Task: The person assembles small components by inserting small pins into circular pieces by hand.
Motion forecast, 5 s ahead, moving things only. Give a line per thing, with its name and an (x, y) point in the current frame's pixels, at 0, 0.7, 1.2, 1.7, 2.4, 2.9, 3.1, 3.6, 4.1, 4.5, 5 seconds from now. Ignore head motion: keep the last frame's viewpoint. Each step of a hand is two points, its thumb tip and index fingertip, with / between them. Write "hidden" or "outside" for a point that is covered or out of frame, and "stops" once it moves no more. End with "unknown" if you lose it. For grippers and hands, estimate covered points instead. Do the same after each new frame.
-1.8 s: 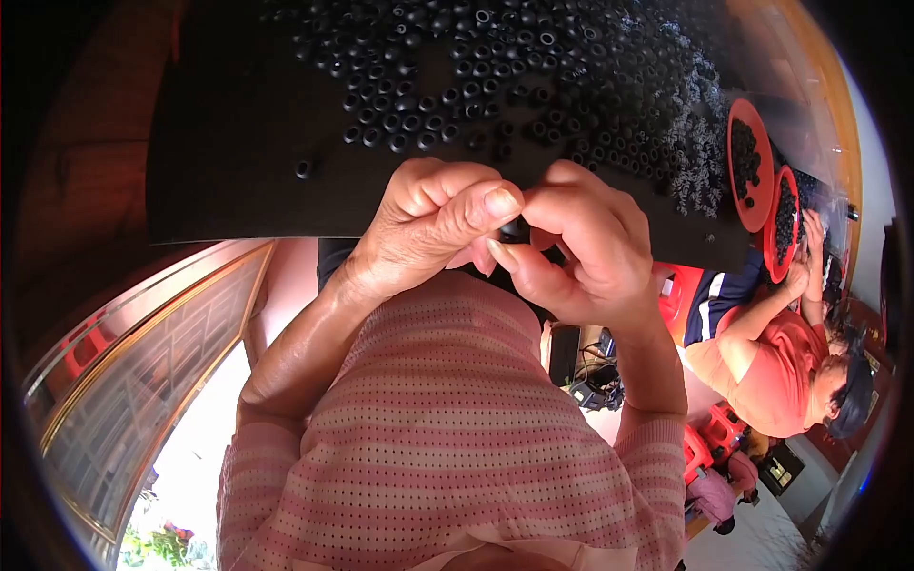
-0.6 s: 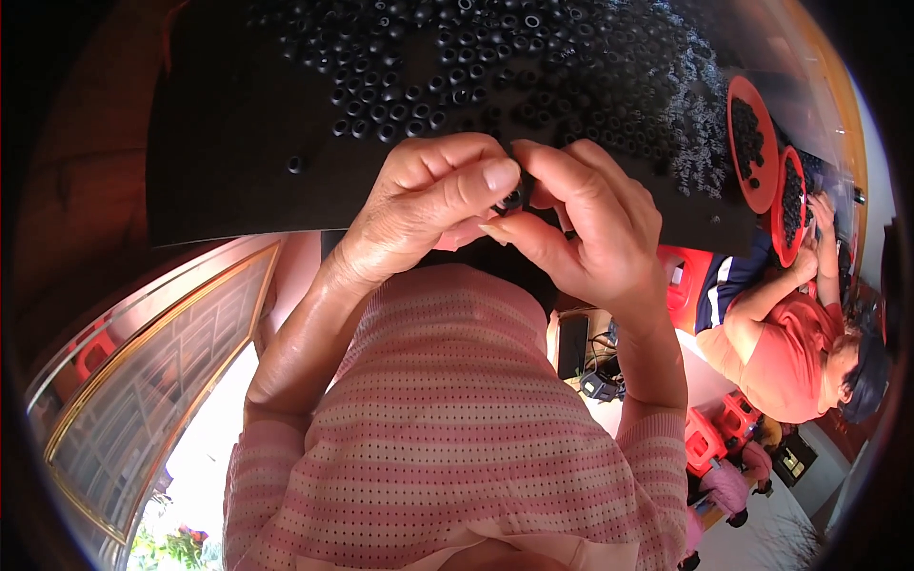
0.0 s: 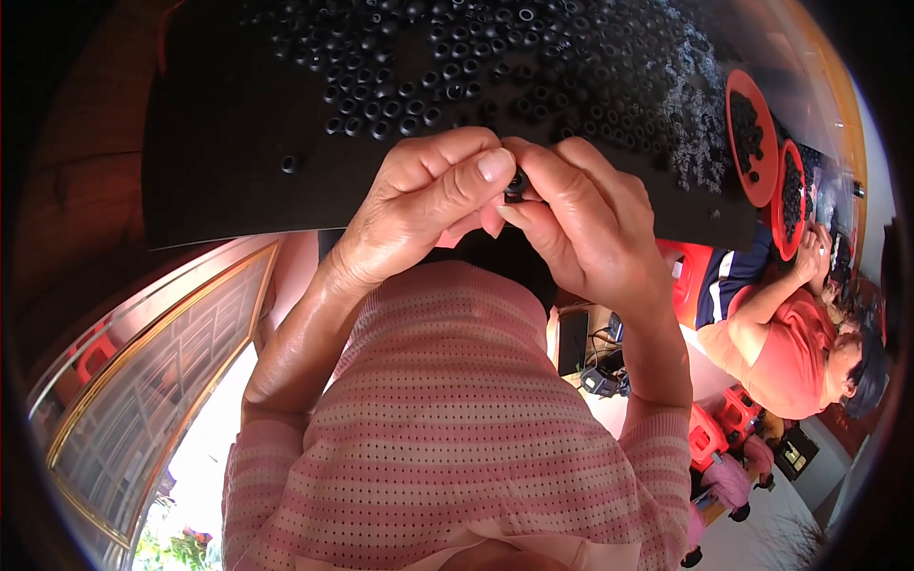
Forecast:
black round bead: (516, 184) (519, 186) (530, 170) (530, 175) (704, 151) (764, 151) hidden hidden hidden hidden hidden
black round bead: hidden hidden hidden hidden hidden hidden hidden hidden hidden (533, 75) (523, 162)
left hand: (497, 147)/(503, 195) (490, 143)/(499, 200) (512, 163)/(523, 186) (522, 173)/(521, 192) (515, 161)/(523, 188) (515, 167)/(530, 204) (511, 173)/(522, 211) (519, 177)/(526, 214) (539, 212)/(519, 222) (536, 206)/(518, 220) (498, 144)/(529, 148)
right hand: (498, 209)/(516, 157) (519, 198)/(530, 179) (542, 185)/(538, 158) (529, 204)/(546, 179) (510, 190)/(530, 153) (755, 151)/(763, 145) (777, 149)/(780, 143) (606, 67)/(599, 50) (552, 75)/(547, 60) (539, 84)/(543, 64) (518, 176)/(532, 134)

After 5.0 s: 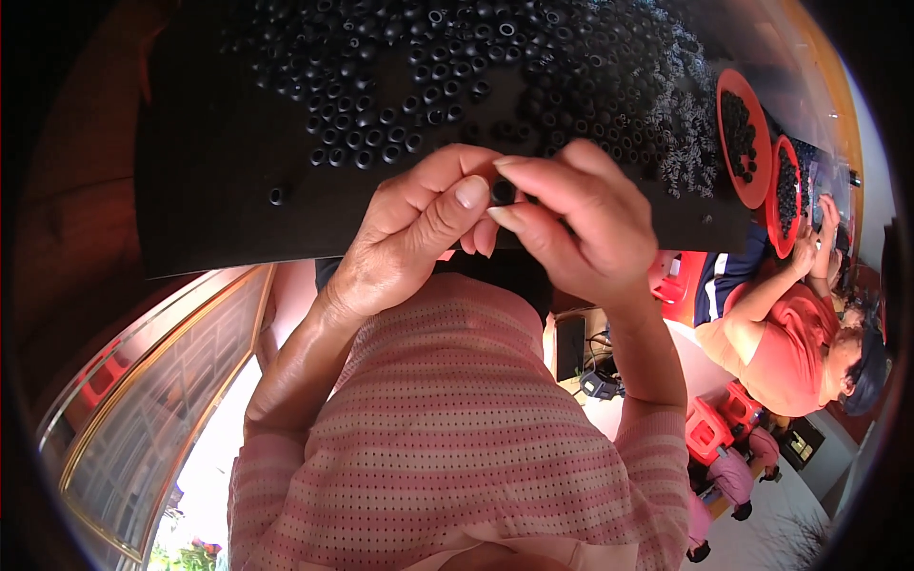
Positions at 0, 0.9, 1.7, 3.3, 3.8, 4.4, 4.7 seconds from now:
left hand: (477, 173)/(511, 172) (481, 186)/(495, 214) (490, 191)/(505, 216) (467, 171)/(498, 192) (481, 178)/(505, 206) (476, 175)/(503, 201) (476, 175)/(500, 199)
right hand: (499, 203)/(509, 164) (551, 65)/(556, 61) (552, 55)/(556, 53) (460, 49)/(446, 34) (453, 42)/(451, 35) (460, 55)/(456, 49) (458, 49)/(443, 41)

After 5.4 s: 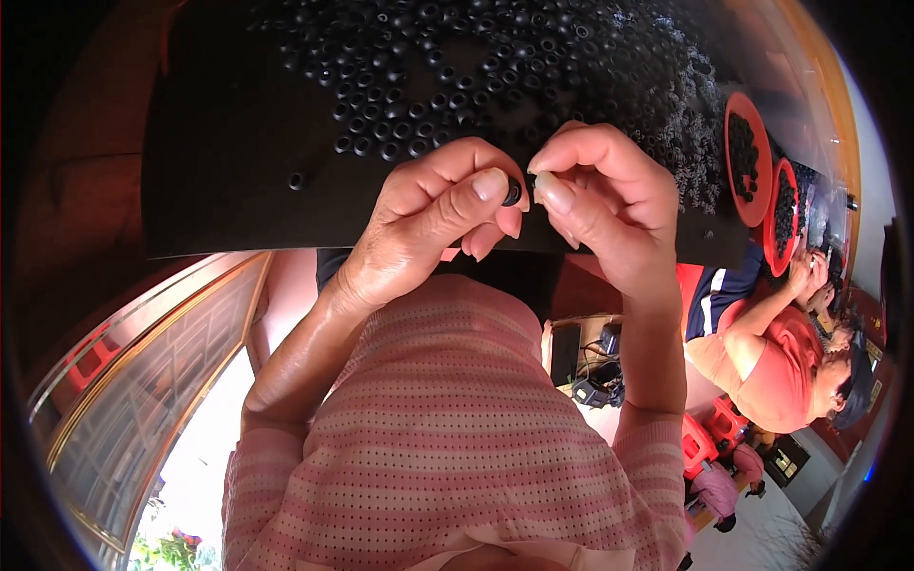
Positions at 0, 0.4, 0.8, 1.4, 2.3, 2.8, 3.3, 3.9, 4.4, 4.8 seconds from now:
black round bead: (511, 191) (509, 192) (510, 193) (513, 203) (509, 230) (506, 238) (684, 151) hidden hidden hidden
left hand: (496, 170)/(517, 186) (494, 165)/(516, 193) (491, 161)/(513, 199) (498, 173)/(520, 211) (493, 202)/(505, 231) (485, 201)/(515, 221) (504, 203)/(487, 264) (527, 211)/(492, 261) (543, 245)/(492, 258) (546, 251)/(492, 262)
right hand: (545, 189)/(539, 171) (546, 199)/(537, 179) (540, 212)/(533, 187) (529, 218)/(536, 195) (500, 250)/(507, 193) (487, 249)/(504, 220) (670, 155)/(688, 158) (658, 144)/(658, 125) (552, 92)/(545, 71) (532, 41)/(536, 39)

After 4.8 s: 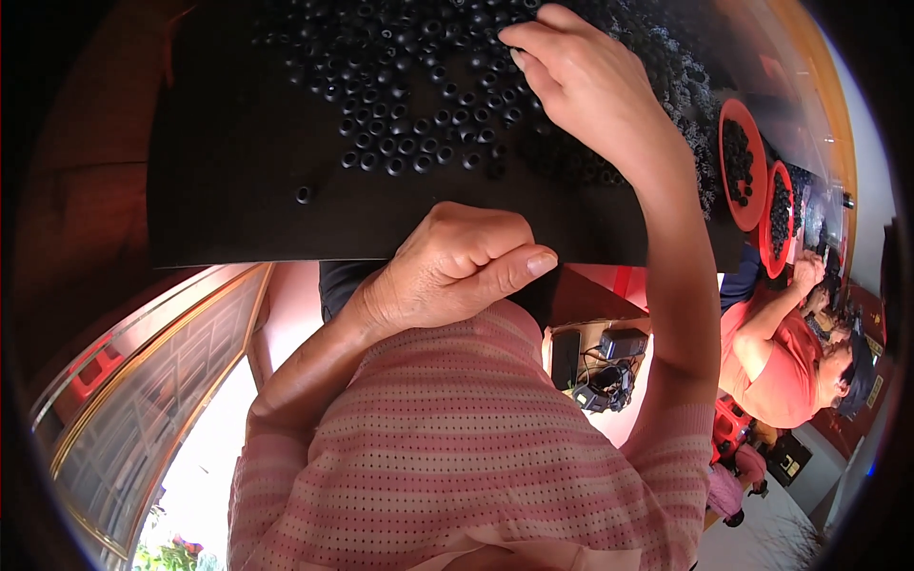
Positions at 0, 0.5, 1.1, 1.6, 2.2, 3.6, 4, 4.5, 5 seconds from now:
small black insert pin: hidden hidden (506, 83) hidden hidden (507, 192) (510, 196) (472, 189) hidden
black round bead: hidden hidden hidden hidden hidden (550, 207) (548, 210) (516, 169) (487, 174)
left hand: (550, 259)/(498, 270) (551, 262)/(520, 272) (543, 238)/(517, 256) (479, 164)/(507, 181) (491, 183)/(492, 218) (504, 196)/(515, 178) (507, 199)/(522, 180) (468, 152)/(506, 160) (458, 143)/(497, 155)
right hand: (534, 56)/(537, 54) (516, 48)/(514, 44) (510, 92)/(517, 81) (501, 220)/(508, 176) (537, 200)/(544, 174) (543, 212)/(564, 192) (545, 217)/(562, 195) (512, 181)/(535, 167) (503, 199)/(508, 159)

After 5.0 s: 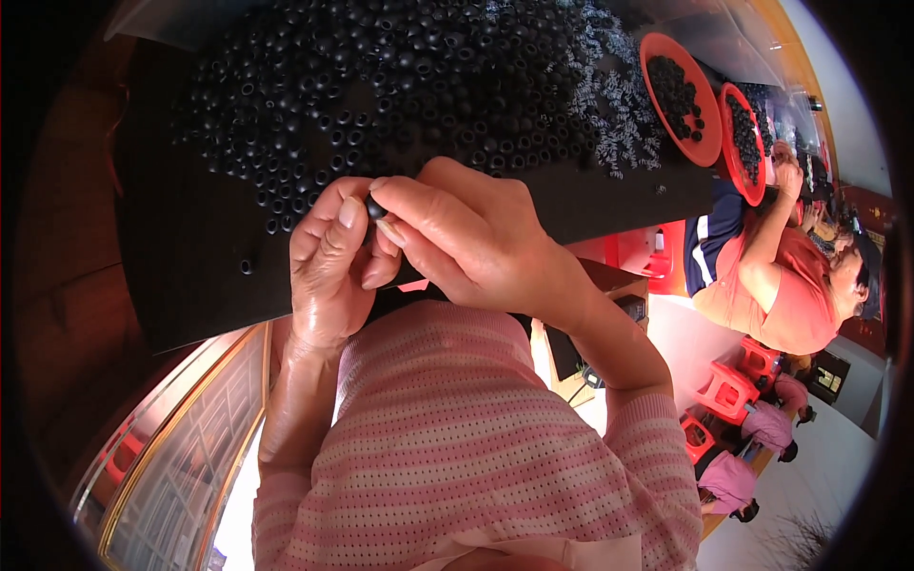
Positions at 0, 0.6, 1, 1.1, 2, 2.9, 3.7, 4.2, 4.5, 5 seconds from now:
black round bead: (376, 208) (377, 206) (376, 212) (376, 213) (392, 222) (395, 224) (397, 225) (394, 229) stops
right hand: (399, 226)/(380, 192) (406, 235)/(378, 193) (550, 105)/(539, 95) (548, 86)/(534, 75) (562, 94)/(561, 87) (598, 72)/(590, 58) (588, 82)/(579, 61) (599, 86)/(597, 77) (616, 76)/(612, 77) (627, 67)/(620, 68)

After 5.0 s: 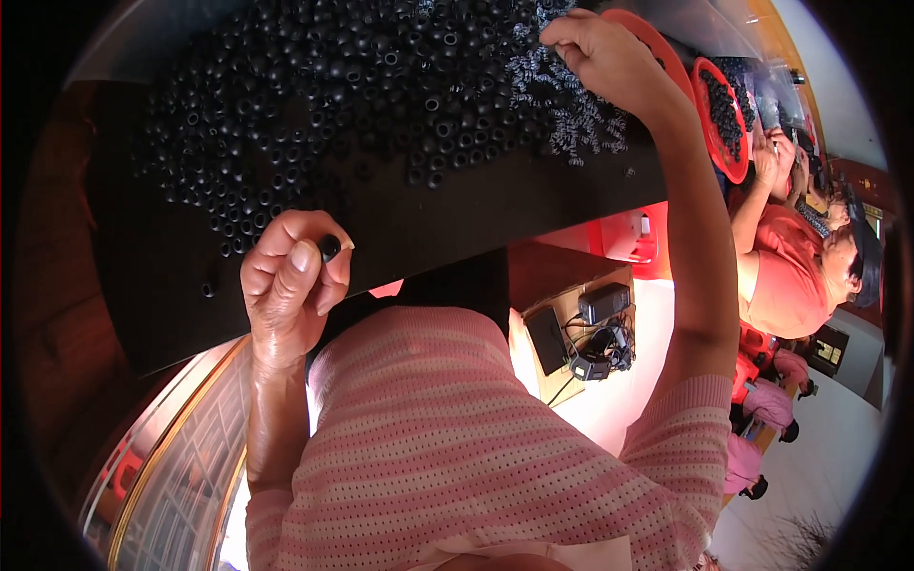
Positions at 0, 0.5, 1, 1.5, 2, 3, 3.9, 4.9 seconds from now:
right hand: (578, 46)/(572, 48) (567, 30)/(541, 16) (571, 46)/(557, 39) (577, 37)/(567, 30) (572, 38)/(566, 32) (596, 28)/(592, 24) (590, 37)/(590, 38) (585, 34)/(585, 33)

